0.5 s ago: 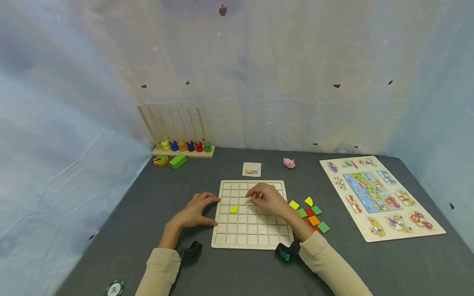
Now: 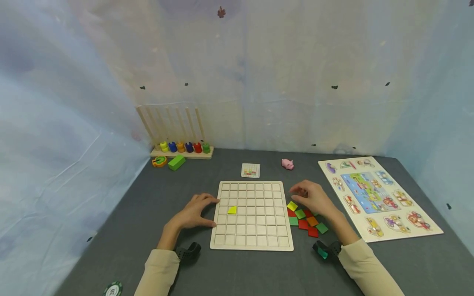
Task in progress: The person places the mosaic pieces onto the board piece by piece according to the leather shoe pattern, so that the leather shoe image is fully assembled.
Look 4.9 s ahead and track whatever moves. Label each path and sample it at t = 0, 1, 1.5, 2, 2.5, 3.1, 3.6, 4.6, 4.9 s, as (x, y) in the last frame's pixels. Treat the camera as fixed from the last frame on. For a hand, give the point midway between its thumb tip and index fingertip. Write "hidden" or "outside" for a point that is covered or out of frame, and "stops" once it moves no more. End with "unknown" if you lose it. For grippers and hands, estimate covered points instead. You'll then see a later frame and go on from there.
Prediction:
yellow quarter-circle tile: (299, 200) (284, 198) (254, 209) (250, 211) stops
orange square tile: (313, 221) (313, 221) (313, 221) (313, 221) (313, 221) (313, 221) (312, 222) (293, 212) (267, 214)
right hand: (288, 196) (280, 201) (249, 211) (247, 212) (252, 207) (286, 205) (305, 217) (289, 215) (263, 217)

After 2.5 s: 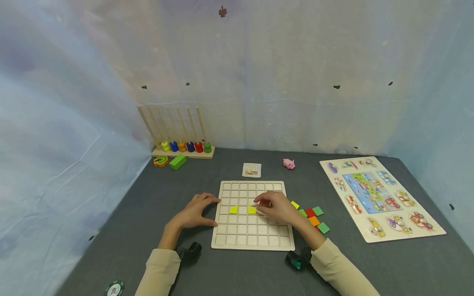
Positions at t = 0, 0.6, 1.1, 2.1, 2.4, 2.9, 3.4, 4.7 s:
orange square tile: (314, 221) (314, 221) (313, 222) (294, 212) (268, 214) (241, 218) (234, 220) (232, 219)
right hand: (254, 206) (287, 205) (306, 217) (290, 215) (265, 216) (237, 221) (235, 224) (276, 202)

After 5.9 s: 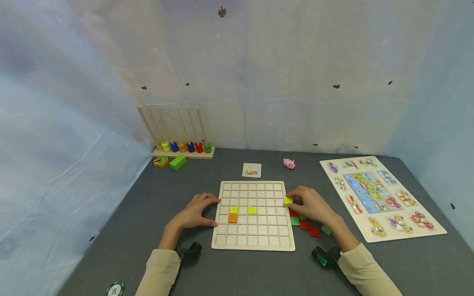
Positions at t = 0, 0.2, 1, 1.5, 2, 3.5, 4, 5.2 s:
yellow square tile: (288, 201) (275, 202) (241, 220) stops
green square tile: (318, 210) (318, 210) (318, 210) (318, 210) (318, 210) (318, 210) (311, 202) (235, 227)
right hand: (284, 203) (272, 203) (240, 225) (241, 223) (250, 213) (314, 210) (306, 206) (234, 233)

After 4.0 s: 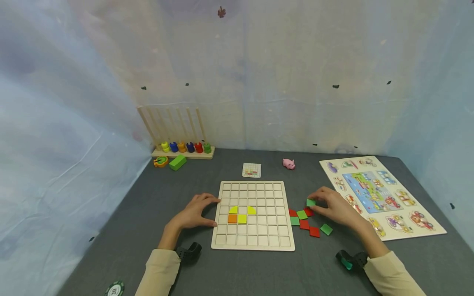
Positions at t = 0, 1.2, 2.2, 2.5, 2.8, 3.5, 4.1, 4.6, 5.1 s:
green square tile: (311, 202) (235, 227) stops
red square tile: (304, 224) (304, 224) (304, 224) (304, 224) (304, 224) (304, 224) (294, 220) (258, 224) (246, 231)
right hand: (306, 206) (233, 233) (235, 224) (255, 216) (276, 216) (297, 226) (287, 223) (253, 226) (242, 235)

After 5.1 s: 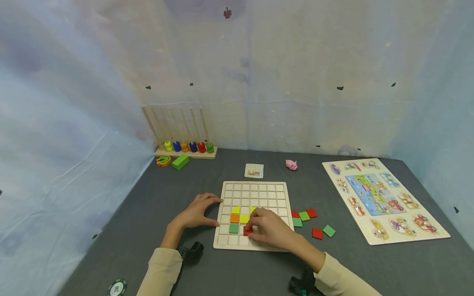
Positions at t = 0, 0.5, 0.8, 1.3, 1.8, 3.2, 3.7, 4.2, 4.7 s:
red square tile: (317, 234) (317, 234) (317, 234) (317, 234) (317, 234) (284, 231) (259, 230) (254, 230) (255, 229)
right hand: (244, 235) (242, 234) (246, 229) (273, 220) (299, 223) (278, 233) (256, 234) (253, 235) (256, 227)

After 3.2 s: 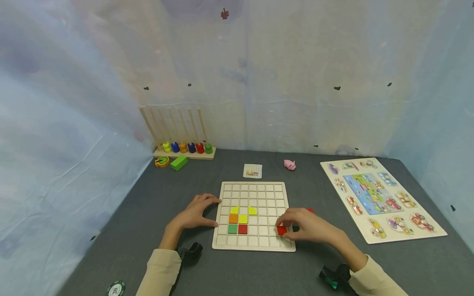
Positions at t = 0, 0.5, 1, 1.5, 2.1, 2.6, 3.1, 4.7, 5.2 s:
red square tile: (282, 230) (257, 230) (253, 230) stops
green square tile: (327, 231) (327, 231) (327, 231) (327, 231) (327, 231) (327, 231) (326, 229) (277, 224) (266, 230)
right hand: (277, 232) (255, 234) (252, 235) (254, 227) (284, 214) (301, 218) (315, 226) (274, 224) (263, 232)

